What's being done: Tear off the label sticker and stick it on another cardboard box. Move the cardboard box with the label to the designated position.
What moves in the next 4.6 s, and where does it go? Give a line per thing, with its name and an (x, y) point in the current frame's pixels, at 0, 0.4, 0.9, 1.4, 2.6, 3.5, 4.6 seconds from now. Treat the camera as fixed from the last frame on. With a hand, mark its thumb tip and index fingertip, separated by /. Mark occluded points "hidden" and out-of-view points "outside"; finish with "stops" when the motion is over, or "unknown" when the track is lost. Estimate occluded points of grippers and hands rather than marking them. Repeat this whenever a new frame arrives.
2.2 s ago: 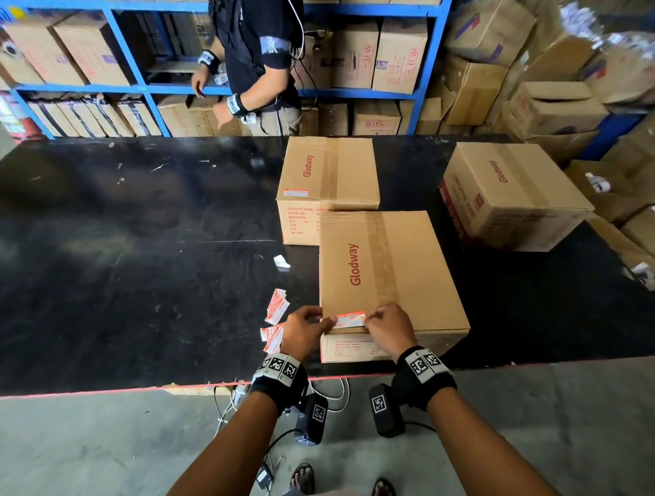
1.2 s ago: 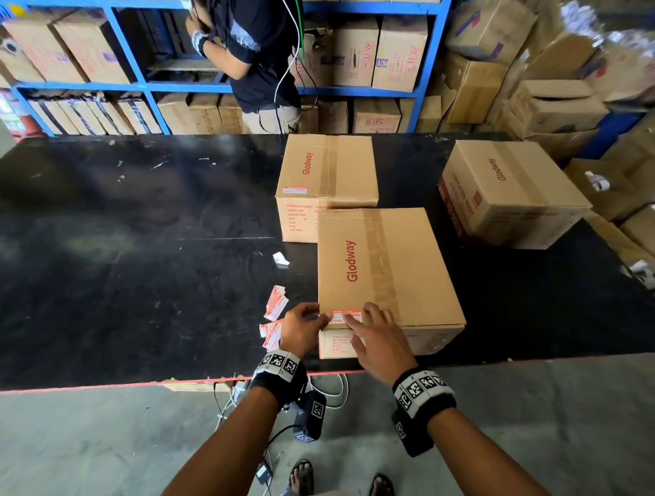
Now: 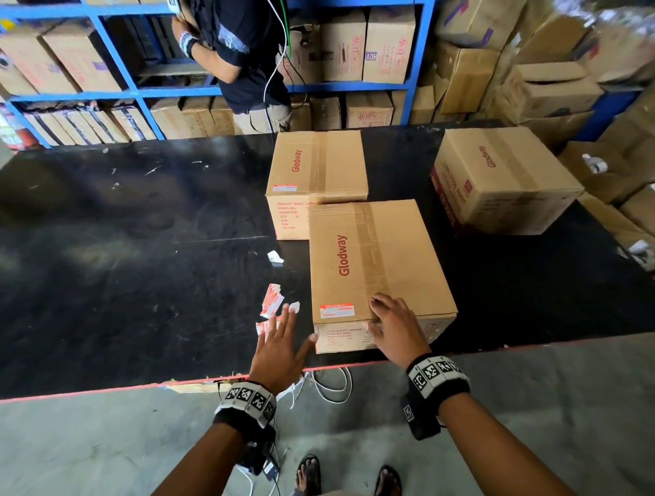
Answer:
Glodway cardboard box: (376, 268) (372, 268) (406, 274) (438, 244) (440, 189) (430, 158) (425, 169)
Glodway cardboard box: (317, 175) (317, 175) (317, 175) (317, 175) (317, 175) (316, 165) (331, 169)
left hand: (316, 336)/(294, 307) (336, 290)/(308, 278) (376, 300)/(345, 281) (413, 264)/(383, 248) (416, 203)/(391, 194) (376, 163)/(362, 150) (376, 193)/(379, 173)
right hand: (367, 323)/(370, 303) (416, 287)/(439, 269) (452, 294)/(474, 279) (481, 265)/(504, 252) (453, 208)/(458, 197) (422, 183)/(416, 173) (419, 194)/(416, 175)

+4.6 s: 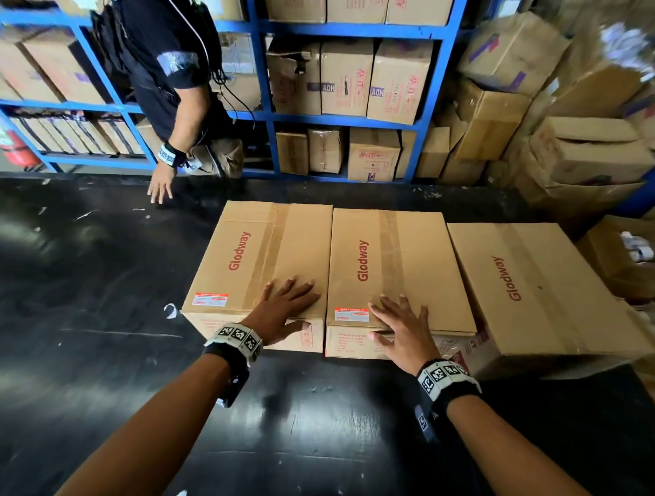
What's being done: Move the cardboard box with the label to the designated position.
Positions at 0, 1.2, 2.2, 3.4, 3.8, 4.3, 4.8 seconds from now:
Glodway cardboard box: (542, 297) (542, 301) (534, 307) outside outside (223, 464) (235, 450)
left hand: (308, 323)/(318, 292) (470, 324)/(448, 293) (536, 317)/(484, 286) outside outside outside/(103, 461) outside/(103, 469)
right hand: (370, 334)/(371, 300) (494, 325)/(504, 297) (610, 324)/(625, 308) outside outside outside/(298, 485) outside/(285, 477)

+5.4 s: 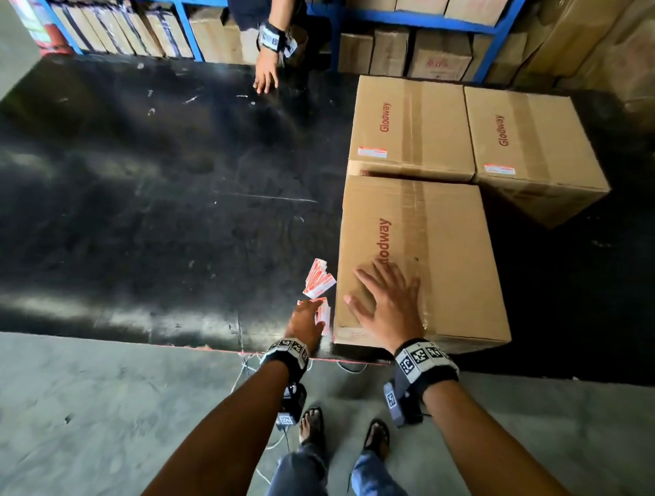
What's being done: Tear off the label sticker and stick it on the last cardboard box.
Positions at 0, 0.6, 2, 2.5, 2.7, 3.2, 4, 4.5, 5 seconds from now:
red and white label sticker: hidden (324, 307) (391, 223) (395, 220) (395, 221) (394, 222) (381, 249) (372, 241) (394, 206)
left hand: (320, 327)/(321, 304) (324, 315)/(328, 310) (367, 244)/(370, 239) (369, 237)/(375, 236) (366, 236)/(375, 236) (365, 239)/(374, 237) (374, 251)/(380, 252) (360, 248)/(364, 250) (292, 258)/(292, 263)
right hand: (348, 299)/(355, 275) (348, 298)/(358, 272) (416, 227)/(413, 224) (420, 224)/(417, 220) (422, 224)/(418, 221) (423, 228)/(421, 221) (384, 254)/(380, 248) (382, 243)/(377, 243) (403, 214)/(400, 214)

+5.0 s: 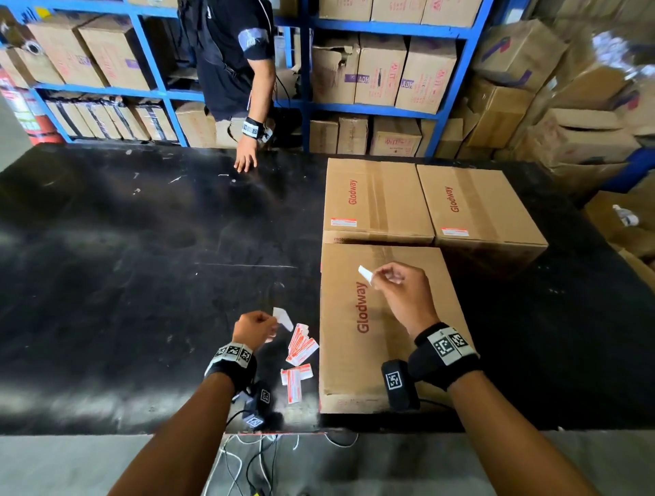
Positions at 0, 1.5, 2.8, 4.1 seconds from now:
red and white label sticker: (365, 273) (362, 318) (359, 370) (349, 379)
left hand: (274, 325)/(274, 331) (352, 318)/(358, 315) (326, 354)/(319, 348) (335, 376)/(324, 357)
right hand: (374, 280)/(371, 280) (363, 328)/(354, 321) (374, 370)/(376, 367) (360, 374)/(371, 378)

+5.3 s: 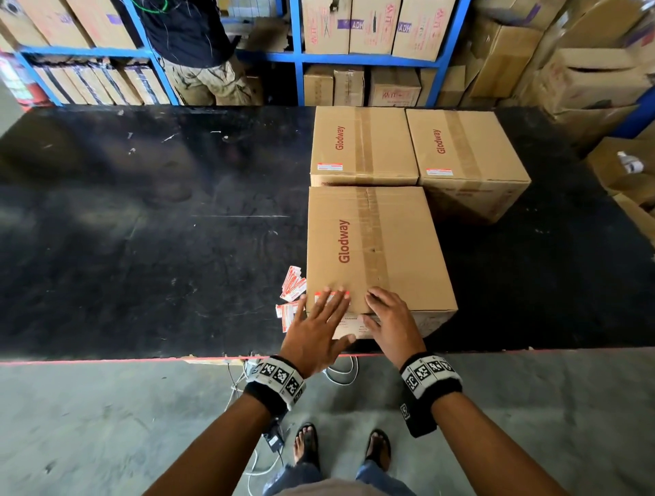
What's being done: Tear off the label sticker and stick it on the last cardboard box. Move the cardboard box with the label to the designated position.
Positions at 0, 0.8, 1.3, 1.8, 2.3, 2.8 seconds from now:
Glodway cardboard box: (376, 256) (377, 256) (375, 262) (332, 230) (410, 111) (432, 78)
left hand: (353, 335)/(346, 297) (328, 277)/(305, 264) (332, 281)/(308, 258) (282, 269)/(243, 233) (364, 126)/(325, 100) (403, 75)/(370, 66)
right hand: (365, 323)/(368, 301) (432, 274)/(453, 257) (418, 278)/(444, 258) (388, 246)/(411, 218) (462, 111)/(480, 94) (478, 78)/(489, 73)

